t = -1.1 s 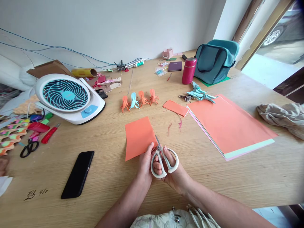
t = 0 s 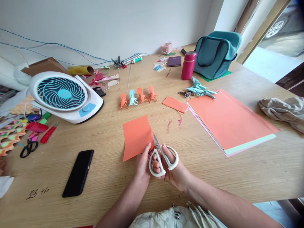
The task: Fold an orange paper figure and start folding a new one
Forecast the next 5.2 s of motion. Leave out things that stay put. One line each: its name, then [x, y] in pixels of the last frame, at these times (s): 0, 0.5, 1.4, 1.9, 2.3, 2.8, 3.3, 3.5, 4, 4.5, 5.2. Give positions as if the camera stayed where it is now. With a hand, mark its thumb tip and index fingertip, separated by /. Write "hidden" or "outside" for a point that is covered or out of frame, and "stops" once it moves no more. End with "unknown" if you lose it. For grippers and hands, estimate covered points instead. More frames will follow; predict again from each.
white-handled scissors: [160, 153] [160, 153] [160, 153] [161, 153] [161, 153] [161, 153] [161, 152] [161, 151] [161, 150] [162, 150] [171, 136]
left hand: [154, 142]/[154, 154] [154, 144]/[153, 154] [154, 144]/[153, 154] [155, 147]/[153, 154] [157, 148]/[155, 155] [157, 148]/[155, 152] [157, 148]/[155, 150] [157, 148]/[155, 150] [158, 147]/[155, 152] [157, 147]/[155, 151] [148, 141]/[146, 142]
right hand: [162, 144]/[155, 158] [162, 145]/[155, 159] [163, 145]/[155, 160] [163, 145]/[156, 159] [163, 144]/[156, 158] [164, 143]/[156, 158] [163, 143]/[156, 156] [163, 142]/[157, 155] [163, 141]/[157, 155] [163, 141]/[157, 154] [166, 137]/[169, 147]

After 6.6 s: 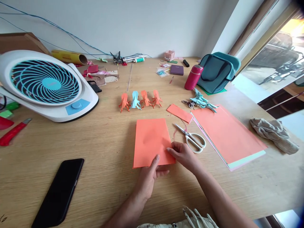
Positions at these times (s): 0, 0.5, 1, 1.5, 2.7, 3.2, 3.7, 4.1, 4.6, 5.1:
orange paper sheet: [152, 142] [157, 146] [161, 139] [207, 124] [213, 124] stops
orange paper sheet: hidden hidden [144, 153] [155, 147] [153, 146] [154, 148] [160, 143] [132, 148] [143, 140] [152, 146]
left hand: [159, 154]/[159, 150] [142, 145]/[144, 141] [140, 144]/[143, 138] [140, 144]/[144, 140] [139, 145]/[142, 142] [142, 146]/[142, 141] [146, 150]/[147, 139] [135, 145]/[135, 147] [140, 145]/[136, 142] [138, 155]/[136, 162]
right hand: [166, 149]/[172, 154] [175, 150]/[182, 154] [182, 141]/[187, 149] [223, 127]/[225, 134] [179, 156]/[169, 153] [179, 155]/[170, 153] [184, 152]/[179, 150] [183, 146]/[185, 129] [171, 153]/[166, 142] [171, 155]/[165, 151]

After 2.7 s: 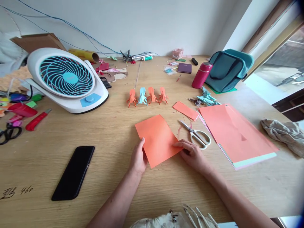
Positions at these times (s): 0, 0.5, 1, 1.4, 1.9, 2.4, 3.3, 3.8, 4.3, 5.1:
orange paper sheet: [158, 139] [159, 141] [165, 136] [139, 138] [149, 133] [157, 139] [161, 154] [155, 146] [154, 145] [155, 138]
left hand: [145, 137]/[148, 135] [148, 138]/[148, 133] [151, 142]/[153, 132] [141, 136]/[141, 137] [146, 137]/[142, 134] [143, 146]/[142, 153] [168, 137]/[170, 137] [178, 162]/[180, 150] [166, 156]/[167, 162] [169, 154]/[166, 155]
right hand: [183, 150]/[173, 146] [183, 149]/[174, 147] [188, 146]/[183, 143] [187, 139]/[191, 124] [175, 147]/[171, 136] [175, 149]/[169, 145] [180, 149]/[174, 146] [178, 150]/[173, 150] [179, 154]/[173, 152] [180, 149]/[176, 146]

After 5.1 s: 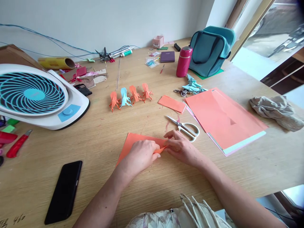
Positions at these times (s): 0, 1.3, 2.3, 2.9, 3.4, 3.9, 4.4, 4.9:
orange paper sheet: [140, 142] [143, 155] [139, 165] [140, 169] [136, 177] [132, 172] [134, 169] [135, 168]
left hand: [157, 154]/[154, 157] [154, 157]/[151, 158] [150, 154]/[142, 157] [150, 153]/[143, 160] [144, 158]/[137, 166] [139, 153]/[130, 161] [141, 151]/[136, 158] [147, 151]/[144, 154]
right hand: [167, 147]/[162, 146] [167, 147]/[160, 148] [164, 149]/[169, 152] [165, 144]/[169, 147] [162, 143]/[166, 147] [158, 139]/[162, 143] stops

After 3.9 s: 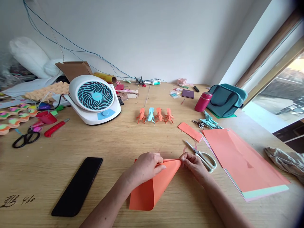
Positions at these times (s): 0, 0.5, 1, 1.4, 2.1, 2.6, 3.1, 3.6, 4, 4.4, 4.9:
orange paper sheet: [152, 183] [155, 181] [156, 180] [148, 163] [149, 160] [149, 159] [148, 160] [150, 159] [150, 160] [150, 163] [149, 163]
left hand: [163, 166]/[155, 170] [164, 165]/[159, 169] [169, 166]/[166, 168] [172, 161]/[170, 164] [178, 158]/[175, 162] [180, 157]/[176, 161] [179, 157]/[176, 161] [180, 157]/[177, 162] [182, 157]/[179, 163] [185, 159]/[180, 165] [187, 160]/[181, 167]
right hand: [181, 158]/[182, 164] [182, 158]/[183, 163] [180, 158]/[181, 163] [182, 158]/[182, 163] [188, 157]/[187, 153] [188, 158]/[184, 157] [190, 159]/[186, 157] [190, 159]/[187, 157] [192, 157]/[189, 157] stops

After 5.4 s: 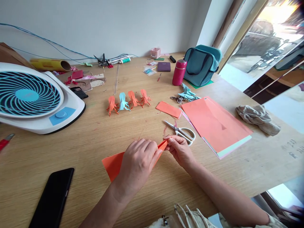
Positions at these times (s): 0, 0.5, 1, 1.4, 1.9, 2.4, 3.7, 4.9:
orange paper sheet: [117, 165] [117, 164] [117, 165] [116, 165] [117, 164] [116, 164] [147, 152] [144, 169]
left hand: [160, 148]/[155, 156] [160, 148]/[155, 157] [159, 147]/[155, 156] [159, 148]/[154, 156] [160, 148]/[155, 157] [159, 148]/[155, 156] [145, 143]/[142, 148] [145, 156]/[142, 157]
right hand: [169, 139]/[165, 140] [169, 139]/[165, 140] [170, 139]/[169, 139] [170, 138]/[170, 140] [171, 138]/[171, 140] [171, 138]/[171, 142] [172, 134]/[173, 137] [172, 159]/[167, 161]

